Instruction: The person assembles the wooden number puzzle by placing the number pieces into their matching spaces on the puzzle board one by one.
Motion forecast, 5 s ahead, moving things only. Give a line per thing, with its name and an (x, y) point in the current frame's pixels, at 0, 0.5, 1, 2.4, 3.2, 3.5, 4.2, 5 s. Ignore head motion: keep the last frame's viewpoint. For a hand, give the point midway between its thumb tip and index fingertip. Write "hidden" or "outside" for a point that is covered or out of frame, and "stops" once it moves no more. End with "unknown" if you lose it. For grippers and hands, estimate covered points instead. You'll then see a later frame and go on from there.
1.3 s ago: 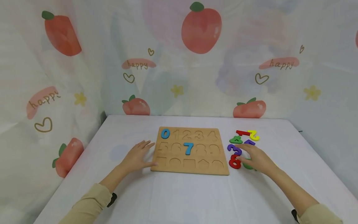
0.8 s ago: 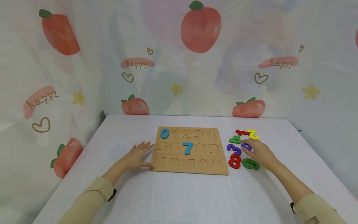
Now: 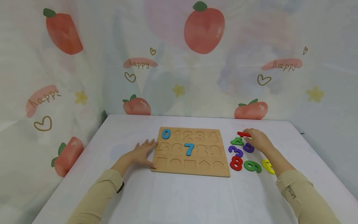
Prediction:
red number 1 piece: (244, 134) (244, 134) (243, 134) (237, 129) (224, 124) (221, 126) (207, 127) (198, 128)
right hand: (249, 136) (252, 134) (252, 134) (243, 130) (231, 127) (228, 127) (212, 126) (204, 127)

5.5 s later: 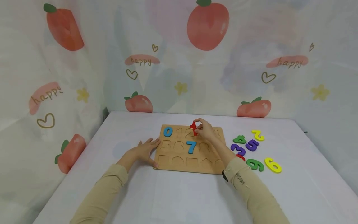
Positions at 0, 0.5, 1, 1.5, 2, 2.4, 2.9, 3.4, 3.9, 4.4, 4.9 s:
red number 1 piece: (194, 128) (190, 127) (185, 131) (183, 131) (181, 131) stops
right hand: (201, 126) (196, 125) (192, 129) (190, 128) (186, 129) (186, 130) (187, 131) (185, 131) (184, 130) (186, 131) (189, 130)

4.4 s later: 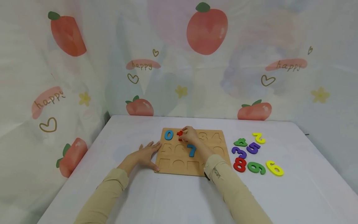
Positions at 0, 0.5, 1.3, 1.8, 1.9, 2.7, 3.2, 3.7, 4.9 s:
right hand: (186, 134) (190, 133) (195, 130) (204, 127) (206, 127) (221, 127) (235, 127) (248, 129) (265, 134)

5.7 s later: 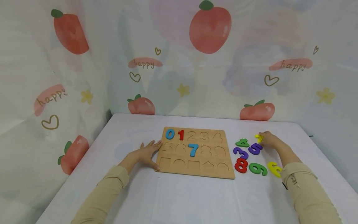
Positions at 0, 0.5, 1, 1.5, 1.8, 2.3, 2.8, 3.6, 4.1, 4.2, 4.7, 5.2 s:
yellow number 2 piece: (263, 139) (263, 139) (265, 139) (265, 142) (267, 143) (267, 142) (263, 142) (263, 138) (255, 136) (254, 137) (248, 136) (239, 137)

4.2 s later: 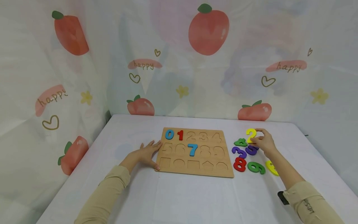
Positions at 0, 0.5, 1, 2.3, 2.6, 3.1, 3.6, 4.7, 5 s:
yellow number 2 piece: (252, 136) (246, 136) (238, 136) (210, 135) (206, 135) (199, 133) (195, 133) (191, 135) (191, 136)
right hand: (259, 134) (254, 132) (245, 133) (219, 131) (214, 130) (208, 129) (203, 129) (199, 131) (198, 133)

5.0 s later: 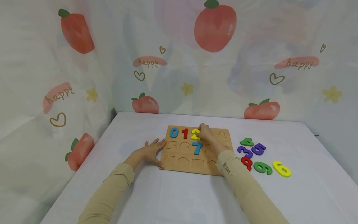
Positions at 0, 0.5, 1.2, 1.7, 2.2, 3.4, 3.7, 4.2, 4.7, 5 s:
right hand: (203, 132) (203, 132) (203, 131) (207, 132) (209, 131) (229, 129) (234, 129) (242, 131) (252, 134) (254, 142)

